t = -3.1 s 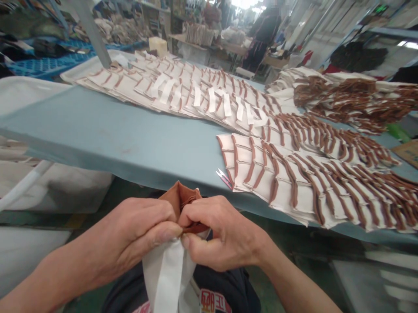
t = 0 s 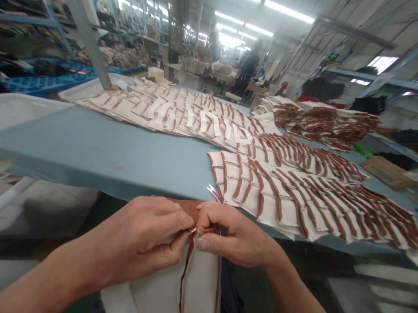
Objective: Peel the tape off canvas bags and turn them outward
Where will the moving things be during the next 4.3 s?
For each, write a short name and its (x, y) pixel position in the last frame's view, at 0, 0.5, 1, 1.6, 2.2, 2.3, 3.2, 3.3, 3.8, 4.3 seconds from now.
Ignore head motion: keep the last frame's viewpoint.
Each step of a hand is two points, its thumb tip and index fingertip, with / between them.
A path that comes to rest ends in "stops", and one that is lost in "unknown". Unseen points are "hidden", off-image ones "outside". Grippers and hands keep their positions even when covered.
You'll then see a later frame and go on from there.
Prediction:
cream canvas bag with brown lining: (173, 265) (174, 262) (167, 266) (151, 278) (154, 263) (154, 263) (158, 276) (158, 272) (164, 270) (159, 267)
left hand: (181, 225)/(182, 246) (174, 232)/(175, 249) (172, 235)/(178, 251) (160, 253)/(147, 263) (155, 239)/(148, 261) (157, 239)/(143, 264) (160, 231)/(157, 249) (164, 231)/(163, 247) (162, 232)/(172, 242) unknown
right hand: (187, 248)/(207, 246) (182, 246)/(193, 240) (177, 243)/(191, 238) (168, 259)/(176, 254) (170, 237)/(170, 247) (169, 234)/(168, 246) (176, 238)/(185, 241) (176, 240)/(188, 240) (179, 238)/(192, 236) (173, 245)/(183, 243)

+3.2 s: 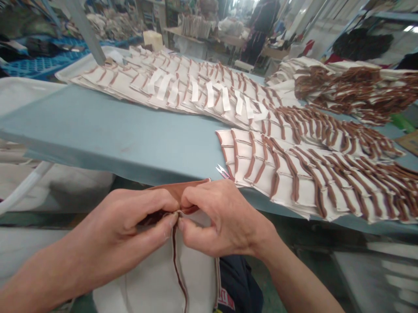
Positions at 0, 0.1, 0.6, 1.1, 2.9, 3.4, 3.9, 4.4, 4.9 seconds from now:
cream canvas bag with brown lining: (168, 256) (168, 252) (175, 250) (168, 248) (181, 247) (183, 244) (191, 236) (184, 237) (185, 239)
left hand: (167, 212)/(166, 229) (172, 212)/(172, 228) (170, 213)/(181, 222) unknown
right hand: (185, 219)/(196, 222) (185, 221)/(198, 221) (189, 218)/(202, 216) (182, 227)/(193, 224) (205, 216)/(214, 217) (216, 215)/(216, 218) (198, 220)/(201, 226) (189, 229)/(194, 223) (182, 232)/(198, 227)

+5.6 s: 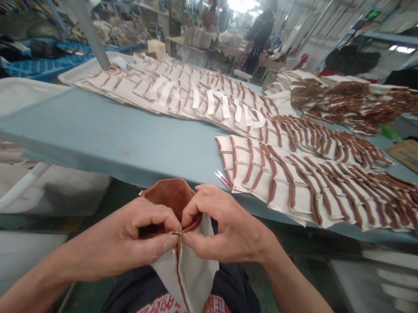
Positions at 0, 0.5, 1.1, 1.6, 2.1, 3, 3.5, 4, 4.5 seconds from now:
cream canvas bag with brown lining: (182, 245) (181, 246) (169, 228) (163, 224) (168, 239) (182, 239) (170, 219) (171, 236) (173, 245)
left hand: (173, 235)/(169, 251) (167, 232)/(155, 250) (176, 210)/(177, 228) (166, 211)/(159, 239) (164, 216)/(169, 235) (176, 225)/(173, 243) (166, 230)/(172, 242) (164, 234)/(168, 246) (152, 234)/(162, 250)
right hand: (185, 234)/(190, 237) (189, 222)/(189, 238) (180, 215)/(187, 216) (166, 224)/(177, 227) (171, 228)/(184, 232) (176, 235)/(186, 229) (182, 235)/(171, 212) (179, 234)/(181, 240) (166, 242)/(173, 240)

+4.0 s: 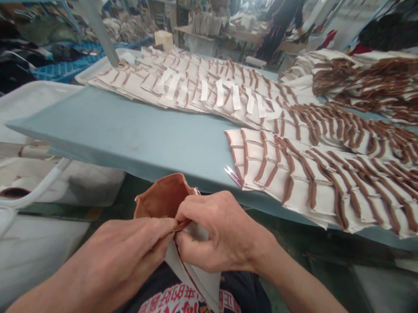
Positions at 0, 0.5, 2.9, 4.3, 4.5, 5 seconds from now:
cream canvas bag with brown lining: (178, 235) (179, 245) (193, 239) (202, 239) (203, 239) (203, 249)
left hand: (170, 232)/(174, 244) (156, 234)/(168, 248) unknown
right hand: (185, 233)/(187, 239) (171, 242)/(179, 239) (203, 250)/(225, 234) (198, 220)/(209, 224) (198, 225)/(211, 228) (191, 238)/(208, 234)

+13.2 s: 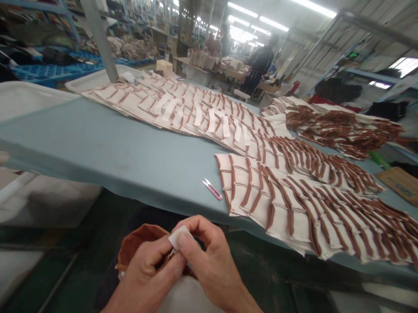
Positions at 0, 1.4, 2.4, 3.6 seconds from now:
cream canvas bag with brown lining: (160, 270) (168, 274) (170, 270) (165, 273)
white tape strip: (182, 239) (191, 267) (190, 254) (188, 258)
left hand: (186, 249)/(186, 266) (178, 252)/(178, 275) (182, 244)/(179, 267) (175, 254)/(181, 271)
right hand: (176, 233)/(175, 240) (186, 255)/(188, 267) (189, 243)/(188, 253) (184, 252)/(185, 262)

